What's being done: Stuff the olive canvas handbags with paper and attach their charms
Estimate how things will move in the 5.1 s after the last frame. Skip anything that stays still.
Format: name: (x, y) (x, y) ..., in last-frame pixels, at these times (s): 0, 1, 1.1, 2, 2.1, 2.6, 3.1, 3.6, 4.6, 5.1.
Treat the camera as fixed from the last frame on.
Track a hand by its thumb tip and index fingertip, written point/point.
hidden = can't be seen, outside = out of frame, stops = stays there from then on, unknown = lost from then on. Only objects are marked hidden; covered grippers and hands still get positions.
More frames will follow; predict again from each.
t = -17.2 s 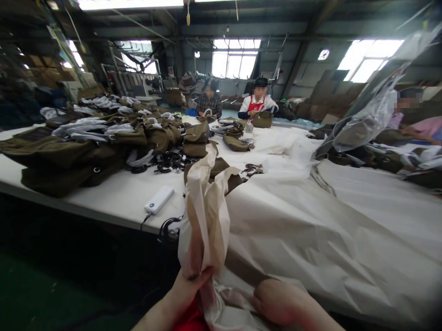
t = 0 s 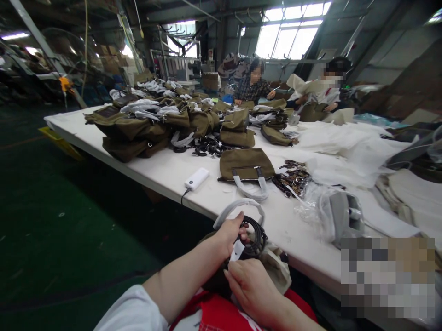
olive canvas handbag with wrapped handles: (231, 268) (231, 268) (231, 268) (231, 268) (231, 268) (231, 268) (231, 268) (231, 268) (231, 268) (218, 257)
coiled black strap with white wrap: (250, 237) (255, 233) (253, 234) (253, 249) (256, 249) (254, 250) (249, 239) (244, 240) hidden hidden
left hand: (241, 209)/(247, 225) (259, 235)/(258, 237) (258, 237)/(256, 235) (262, 267)/(263, 253) (262, 275)/(262, 253) (265, 273)/(263, 253) (260, 252)/(258, 247) (234, 225)/(243, 230) (218, 255)/(228, 250) (201, 237)/(204, 222)
right hand: (227, 271)/(235, 287) (258, 242)/(261, 257) (259, 241)/(264, 258) (252, 239)/(252, 244) (256, 237)/(259, 245) (248, 242)/(255, 250) (245, 233)/(240, 225) (254, 240)/(252, 239) unknown

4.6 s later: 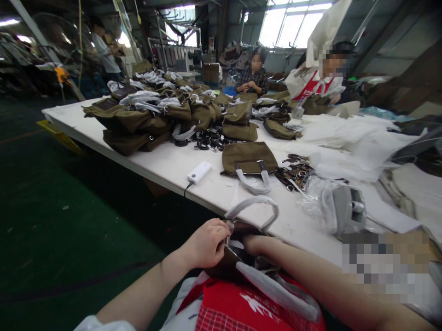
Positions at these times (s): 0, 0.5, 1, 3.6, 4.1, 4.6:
beige stuffing paper: hidden hidden (225, 233) (232, 244) hidden hidden
olive canvas handbag with wrapped handles: (238, 257) (228, 249) (224, 242) (225, 246) (216, 243) (216, 245)
left hand: (223, 246)/(232, 241) (206, 228)/(209, 214) (217, 268)/(208, 223) (217, 253)/(219, 242) (240, 244)/(239, 241) unknown

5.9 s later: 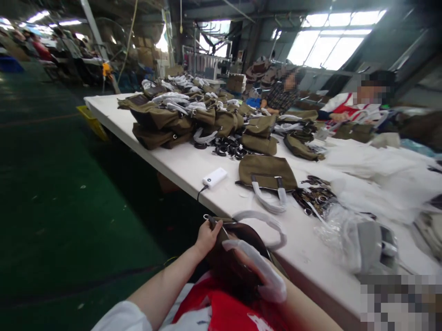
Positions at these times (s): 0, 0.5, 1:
olive canvas handbag with wrapped handles: (236, 263) (292, 253) (291, 235)
left hand: (222, 222)/(221, 225) (254, 203)/(253, 203) (263, 201)/(258, 198)

